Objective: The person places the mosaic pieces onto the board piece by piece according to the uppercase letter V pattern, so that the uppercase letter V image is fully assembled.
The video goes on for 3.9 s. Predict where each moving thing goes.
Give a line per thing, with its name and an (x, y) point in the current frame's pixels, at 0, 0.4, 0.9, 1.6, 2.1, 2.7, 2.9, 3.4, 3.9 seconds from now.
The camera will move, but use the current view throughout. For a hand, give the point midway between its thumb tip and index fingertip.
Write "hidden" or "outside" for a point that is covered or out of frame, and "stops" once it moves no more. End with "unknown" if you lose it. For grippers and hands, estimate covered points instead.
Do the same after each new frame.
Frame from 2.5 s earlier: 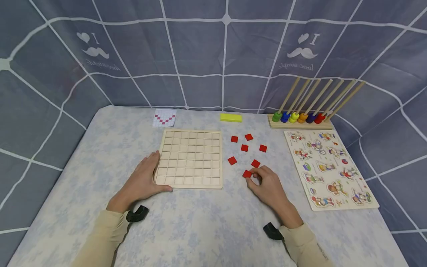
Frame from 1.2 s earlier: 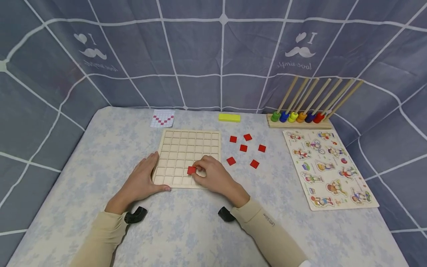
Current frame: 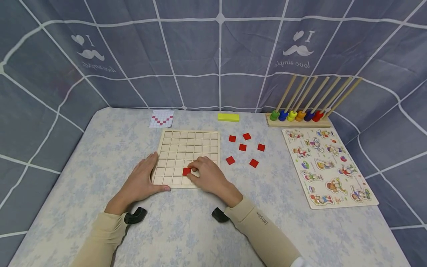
right hand: (186, 173) (185, 174) (197, 164) (255, 161) (254, 166) (254, 166) (254, 166) (254, 165) (247, 164)

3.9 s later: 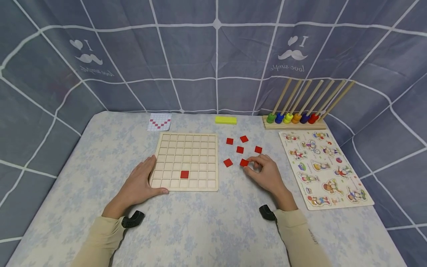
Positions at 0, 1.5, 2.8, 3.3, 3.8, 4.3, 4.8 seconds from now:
red square mosaic tile: (244, 162) (177, 166) stops
right hand: (244, 166) (177, 166) (175, 165) (216, 158) (226, 164) stops

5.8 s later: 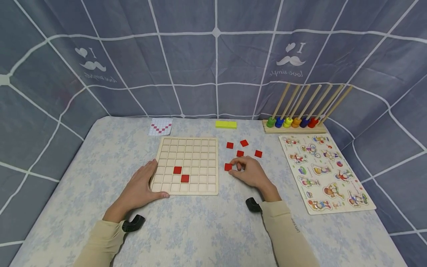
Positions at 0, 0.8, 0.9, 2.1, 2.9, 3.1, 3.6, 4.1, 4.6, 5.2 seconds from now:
red square mosaic tile: (228, 167) (198, 161) (195, 161) (172, 161) stops
right hand: (227, 169) (197, 163) (195, 163) (170, 162) (170, 162) (170, 161) (169, 162) (194, 154) (245, 150) (257, 154)

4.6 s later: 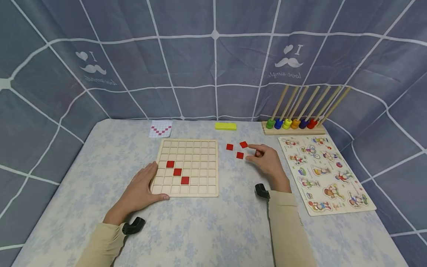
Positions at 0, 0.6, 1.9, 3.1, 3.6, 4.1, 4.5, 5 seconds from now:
red square mosaic tile: (258, 154) (258, 155) (255, 153) (216, 150) (183, 151) (169, 155) (164, 157) (163, 157)
right hand: (244, 152) (257, 155) (255, 157) (214, 152) (182, 153) (168, 156) (163, 157) (163, 156)

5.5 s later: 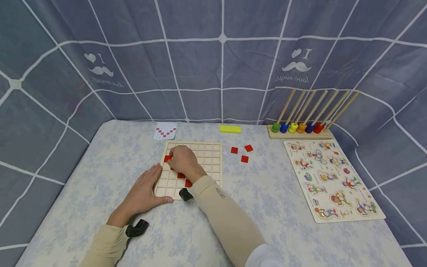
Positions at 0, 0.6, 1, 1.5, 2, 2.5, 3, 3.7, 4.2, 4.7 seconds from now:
red square mosaic tile: (245, 159) (245, 159) (245, 159) (245, 159) (245, 158) (245, 158) (244, 158) (234, 157) (213, 164) (202, 169)
right hand: (167, 158) (183, 152) (234, 154) (244, 160) (244, 160) (245, 161) (244, 161) (233, 159) (212, 167) (201, 172)

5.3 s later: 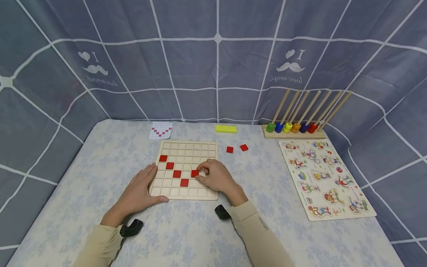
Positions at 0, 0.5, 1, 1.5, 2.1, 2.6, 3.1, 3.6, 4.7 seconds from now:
right hand: (194, 175) (193, 176) (193, 175) (193, 176) (192, 176) (212, 158) (243, 147) (243, 151) (243, 151)

